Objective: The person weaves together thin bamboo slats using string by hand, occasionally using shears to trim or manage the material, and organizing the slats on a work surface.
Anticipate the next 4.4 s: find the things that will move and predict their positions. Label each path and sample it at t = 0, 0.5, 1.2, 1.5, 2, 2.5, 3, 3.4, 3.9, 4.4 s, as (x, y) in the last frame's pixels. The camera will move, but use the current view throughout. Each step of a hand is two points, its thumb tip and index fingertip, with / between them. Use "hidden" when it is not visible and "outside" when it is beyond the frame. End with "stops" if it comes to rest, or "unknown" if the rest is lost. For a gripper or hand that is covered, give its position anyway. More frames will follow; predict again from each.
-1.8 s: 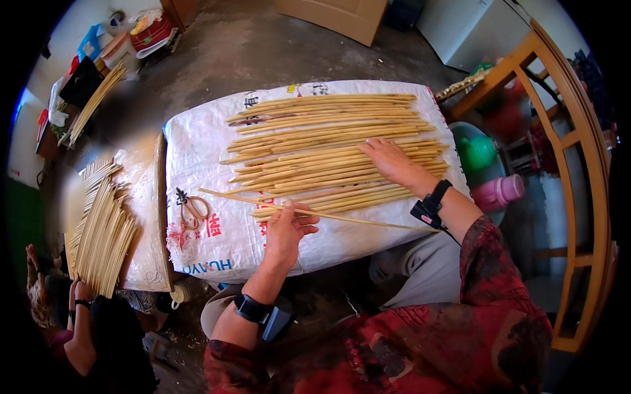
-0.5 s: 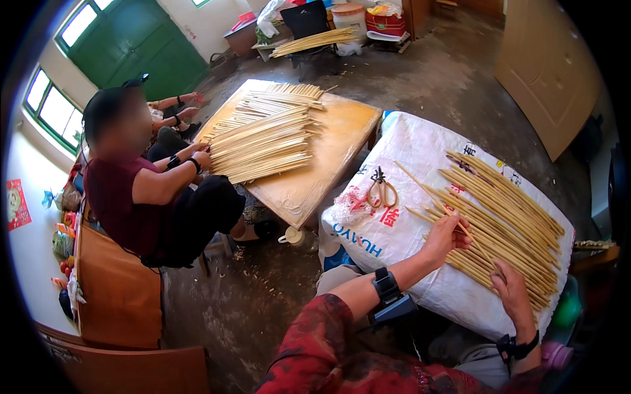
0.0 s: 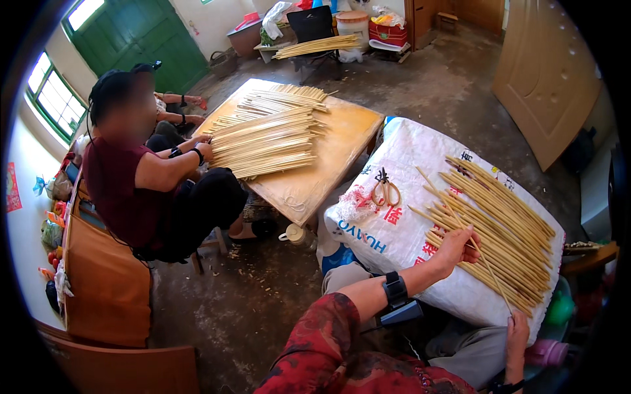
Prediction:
long thin bamboo slat: (466, 232) (455, 241) (457, 243) (458, 243) (457, 239) (458, 255) (516, 287) (501, 326) (466, 337) (445, 297)
left hand: (468, 224)/(475, 240) (461, 236)/(466, 248) (465, 240)/(467, 251) unknown
right hand: (513, 320)/(514, 311) (503, 310)/(504, 303) (502, 306)/(503, 303) (501, 307)/(503, 303) (503, 308)/(505, 298) (506, 313)/(507, 306) (522, 348)/(526, 341) (475, 385)/(478, 381) (477, 374)/(482, 365) (502, 331)/(508, 318)

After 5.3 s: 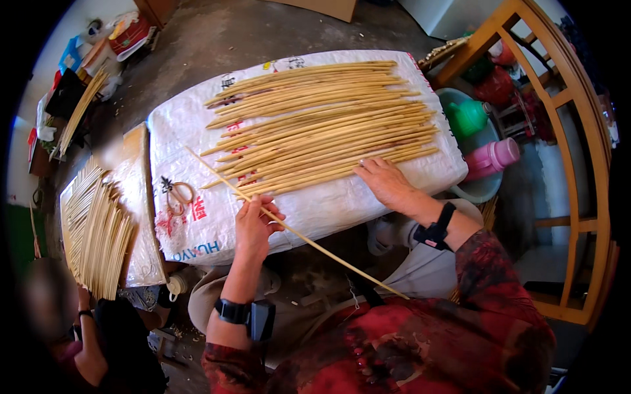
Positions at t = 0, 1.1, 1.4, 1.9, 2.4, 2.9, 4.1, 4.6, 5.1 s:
long thin bamboo slat: (289, 229) (272, 231) (270, 211) (265, 195) (250, 185) (264, 214) (267, 213) (267, 210) (275, 211)
long thin bamboo slat: hidden hidden hidden hidden hidden hidden hidden (331, 142) (321, 151)
left hand: (254, 196)/(269, 201) (242, 208)/(259, 211) (231, 197)/(250, 197) (242, 185)/(261, 186) (253, 181)/(273, 179) (270, 201)/(283, 202) (280, 206)/(293, 208) (278, 202)/(292, 205) (273, 198)/(288, 201)
right hand: (367, 182)/(361, 175) (349, 167)/(346, 164) (361, 150)/(356, 146) (376, 143)/(371, 134) (341, 196)/(330, 185) (354, 181)/(347, 170) (353, 153)/(350, 152) (341, 147)/(334, 141) (330, 151)/(323, 147)

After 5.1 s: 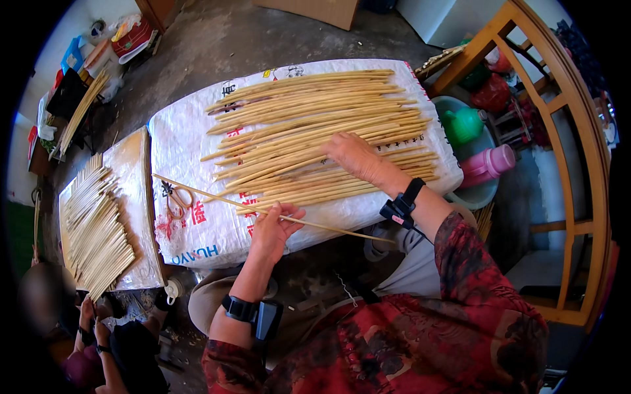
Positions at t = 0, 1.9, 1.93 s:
long thin bamboo slat: (276, 216) (305, 173) (307, 171)
long thin bamboo slat: (321, 158) (340, 149) (334, 163)
left hand: (274, 203)/(289, 206) (263, 169)/(284, 169) (265, 167)/(285, 167)
right hand: (330, 158)/(324, 153) (357, 157)/(357, 146) (358, 161)/(356, 150)

